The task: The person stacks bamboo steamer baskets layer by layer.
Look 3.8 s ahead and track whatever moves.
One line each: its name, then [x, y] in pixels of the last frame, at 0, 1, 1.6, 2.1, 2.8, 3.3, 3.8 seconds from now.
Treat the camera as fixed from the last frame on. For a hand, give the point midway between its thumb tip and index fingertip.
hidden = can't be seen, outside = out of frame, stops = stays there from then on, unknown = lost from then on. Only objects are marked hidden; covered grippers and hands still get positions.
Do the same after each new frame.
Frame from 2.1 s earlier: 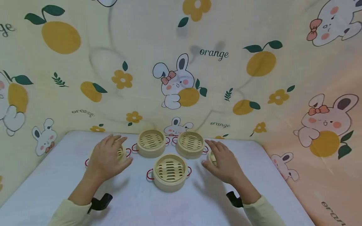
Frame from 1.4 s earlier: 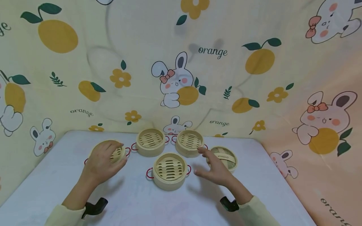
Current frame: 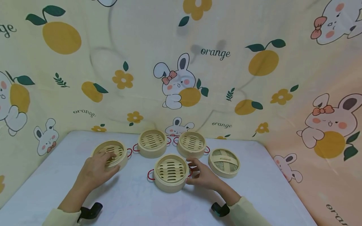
bamboo steamer basket with red handles: [110, 155] [110, 155] [110, 155] [112, 152] [116, 148] [122, 148] [127, 148]
left hand: [121, 160] [117, 163] [117, 162] [118, 160] [123, 158] [129, 158] [134, 159]

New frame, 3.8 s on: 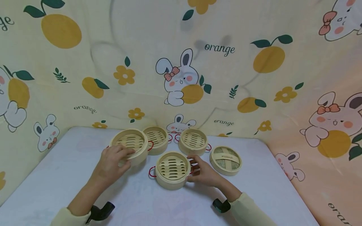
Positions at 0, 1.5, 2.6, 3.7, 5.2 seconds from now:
bamboo steamer basket with red handles: [129, 146] [160, 150] [173, 158] [174, 160] [173, 161]
left hand: [136, 157] [166, 161] [179, 169] [181, 172] [155, 156]
right hand: [189, 167] [189, 167] [189, 166] [190, 167] [188, 158]

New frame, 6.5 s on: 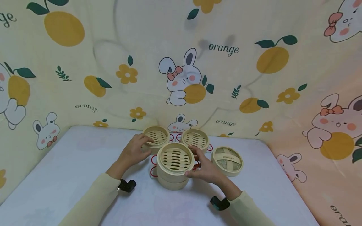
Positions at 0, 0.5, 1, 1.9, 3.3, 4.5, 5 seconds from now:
bamboo steamer basket with red handles: [156, 139] [156, 139] [156, 139] [155, 138] [147, 135] [153, 134] [162, 139]
left hand: [155, 146] [156, 147] [157, 147] [158, 148] [152, 143] [156, 145] [164, 151]

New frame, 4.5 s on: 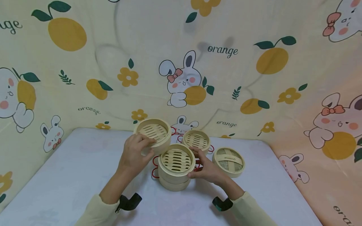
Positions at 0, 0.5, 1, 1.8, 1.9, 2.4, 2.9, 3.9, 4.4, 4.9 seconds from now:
bamboo steamer basket with red handles: [153, 135] [162, 140] [168, 146] [177, 152] stops
left hand: [157, 146] [165, 152] [170, 158] [179, 165] [179, 166] [179, 166] [180, 166] [180, 166] [170, 151] [171, 150]
right hand: [191, 160] [192, 160] [191, 160] [194, 160] [194, 160] [194, 160] [194, 159] [194, 159] [206, 161] [211, 159]

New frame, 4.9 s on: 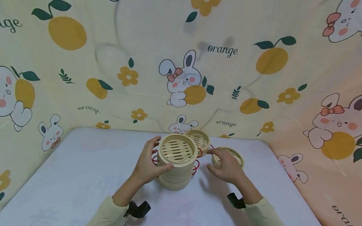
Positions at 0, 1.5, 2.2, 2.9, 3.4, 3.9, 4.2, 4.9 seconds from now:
right hand: [211, 159] [205, 152] [199, 149] stops

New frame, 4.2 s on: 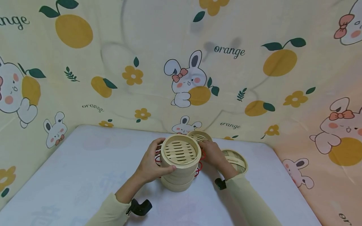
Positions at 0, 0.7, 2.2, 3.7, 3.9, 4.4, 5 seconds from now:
bamboo steamer basket with red handles: [200, 140] [201, 139] [207, 133] [208, 127] [208, 126] [207, 124] [206, 124]
right hand: [200, 152] [200, 150] [211, 141] [213, 134] stops

